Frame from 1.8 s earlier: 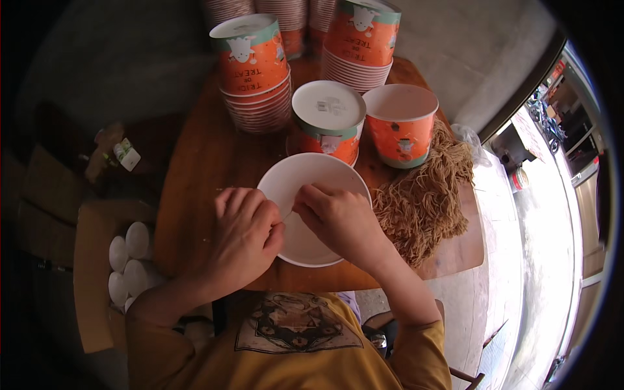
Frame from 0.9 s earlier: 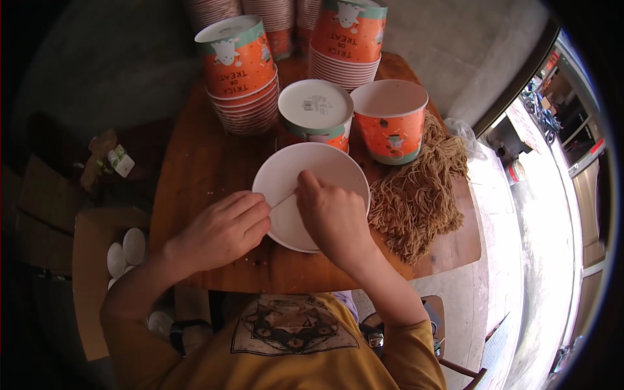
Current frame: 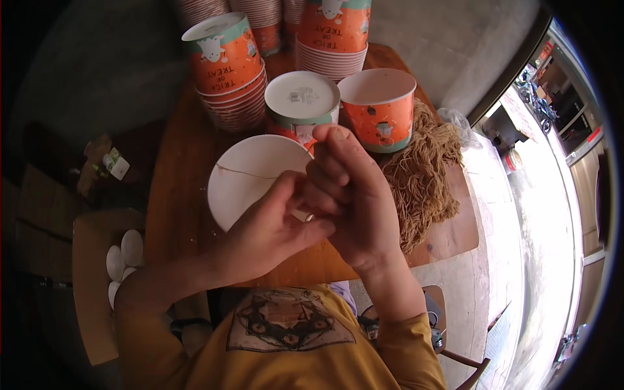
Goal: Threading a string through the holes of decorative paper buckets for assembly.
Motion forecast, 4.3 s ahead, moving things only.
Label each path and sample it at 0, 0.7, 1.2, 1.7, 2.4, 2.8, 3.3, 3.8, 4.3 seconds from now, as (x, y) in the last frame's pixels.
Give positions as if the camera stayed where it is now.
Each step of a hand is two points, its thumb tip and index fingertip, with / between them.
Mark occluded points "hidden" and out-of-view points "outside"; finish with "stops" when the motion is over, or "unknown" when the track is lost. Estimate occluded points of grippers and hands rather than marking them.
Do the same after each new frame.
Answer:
orange paper bucket: (261, 185) (272, 188) (273, 186) (258, 182) (260, 187) (288, 185) stops
piece of brown twine: (275, 178) (308, 172) (327, 172) (308, 171) (312, 170) (309, 188) (310, 187) (320, 194) (320, 193)
left hand: (319, 219)/(321, 197) (314, 203)/(309, 198) (306, 219)/(297, 205) (276, 220)/(284, 186) (295, 208)/(298, 206) (290, 200)/(288, 195) (304, 200)/(311, 186) (312, 200)/(317, 201) (325, 207)/(326, 207)
right hand: (349, 134)/(326, 134) (337, 194)/(337, 171) (336, 213)/(340, 210) (300, 212)/(306, 207) (311, 215)/(315, 211) (329, 215)/(335, 200) (313, 207)/(316, 206) (337, 211)/(339, 199) (329, 200)/(329, 191)

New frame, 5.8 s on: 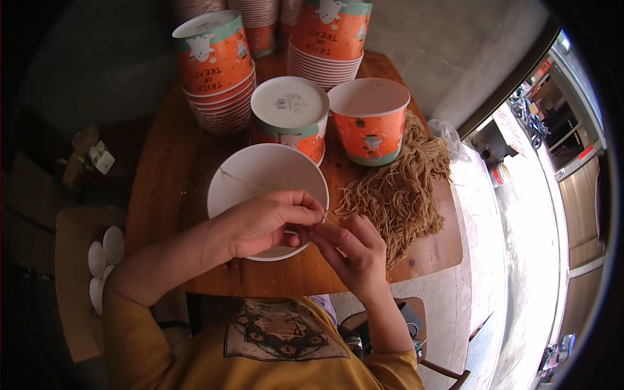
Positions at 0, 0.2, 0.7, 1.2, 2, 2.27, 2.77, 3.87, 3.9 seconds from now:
left hand: (317, 213)/(320, 212) (314, 212)/(315, 210) (307, 221)/(311, 213) (310, 224)/(320, 207) (306, 229)/(303, 219) (306, 229)/(303, 219) (303, 232)/(310, 221) (302, 227)/(309, 212) (303, 228)/(309, 214)

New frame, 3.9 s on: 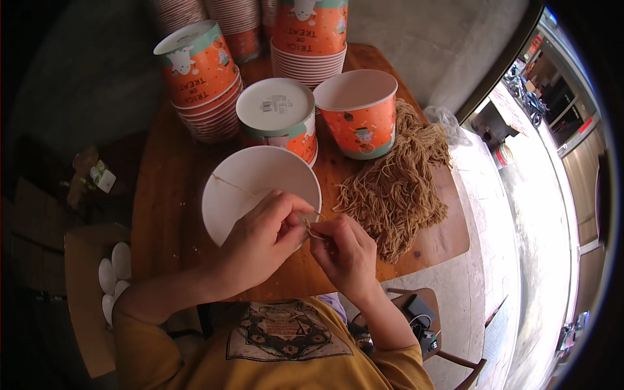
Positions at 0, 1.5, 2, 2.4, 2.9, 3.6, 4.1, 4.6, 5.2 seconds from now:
left hand: (298, 229)/(302, 214) (309, 227)/(308, 208) (304, 221)/(306, 206) (307, 224)/(308, 207) (308, 224)/(314, 209) (308, 229)/(307, 220) (310, 229)/(307, 223) (310, 225)/(307, 223) (306, 224)/(302, 222)
right hand: (313, 239)/(318, 230) (317, 225)/(325, 223) (322, 227)/(329, 215) (319, 232)/(319, 217) (320, 224)/(323, 218) (326, 218)/(326, 214) (326, 226)/(328, 210) (320, 229)/(325, 216) (326, 229)/(332, 222)

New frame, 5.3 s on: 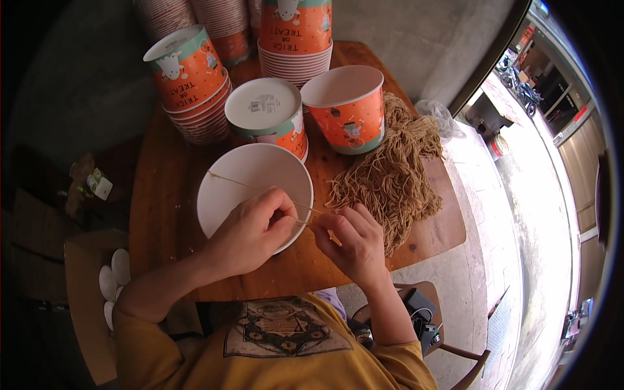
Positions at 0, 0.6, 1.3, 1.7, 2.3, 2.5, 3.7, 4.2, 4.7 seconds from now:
orange paper bucket: (254, 197) (248, 202) (266, 206) (266, 204) (266, 207) (216, 229) hidden hidden hidden
piece of brown twine: (305, 208) (317, 199) (293, 167) (264, 208) (259, 211) (223, 232) hidden hidden hidden
left hand: (292, 221)/(288, 220) (273, 263)/(270, 249) (256, 235)/(247, 231) (244, 252)/(238, 244) (232, 255)/(235, 252) (167, 231)/(176, 232) (249, 165)/(254, 143) (281, 144)/(294, 122) (339, 201)/(347, 188)
right hand: (317, 229)/(323, 223) (336, 236)/(333, 225) (274, 214)/(273, 208) (281, 193)/(283, 192) (287, 203)/(283, 188) (279, 267)/(271, 238) (292, 184)/(285, 177) (385, 172)/(379, 162) (350, 200)/(347, 191)

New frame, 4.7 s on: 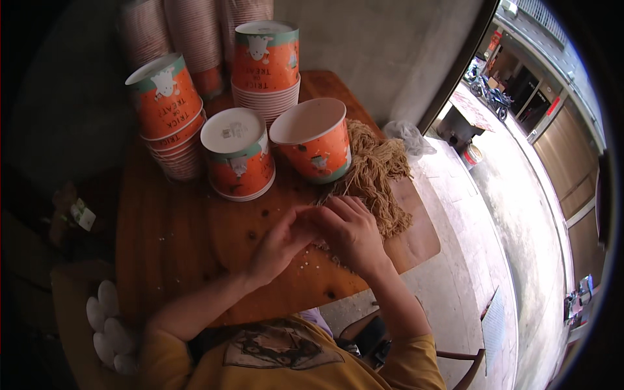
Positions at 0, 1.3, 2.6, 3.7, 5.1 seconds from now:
orange paper bucket: (313, 140) (271, 230) (227, 241) (228, 232) (228, 232)
piece of brown twine: (324, 198) (351, 218) (314, 248) (310, 239) (274, 233)
left hand: (311, 227)/(318, 215) (283, 245)/(285, 233) (239, 277)/(250, 254) (253, 248)/(256, 236) (267, 243)/(272, 251)
right hand: (321, 225)/(317, 217) (315, 255)/(311, 242) (266, 265)/(268, 263) (268, 259)/(270, 253) (280, 253)/(285, 245)

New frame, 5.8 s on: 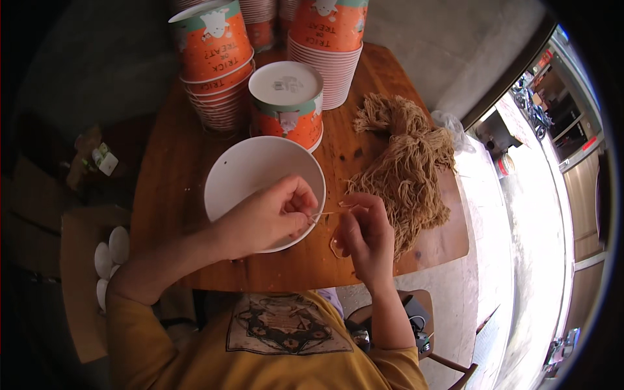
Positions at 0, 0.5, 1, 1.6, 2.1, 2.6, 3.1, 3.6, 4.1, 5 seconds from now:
piece of brown twine: (331, 214) (320, 219) (322, 220) (321, 216) (318, 215) (321, 218) (325, 220) stops
left hand: (305, 217)/(310, 206) (307, 222)/(313, 201) (308, 221)/(319, 198) (309, 219)/(313, 211) (311, 218)/(317, 209) (314, 217)/(312, 207) (316, 219)/(319, 191) (319, 219)/(323, 192) (320, 219)/(322, 195) (325, 217)/(324, 190)
right hand: (337, 219)/(341, 205) (318, 225)/(324, 216) (323, 224)/(329, 219) (320, 224)/(328, 218) (323, 223)/(331, 220) (321, 227)/(329, 224) (330, 220)/(334, 217) (331, 219)/(334, 215) (331, 217)/(334, 213) (339, 232)/(333, 217)

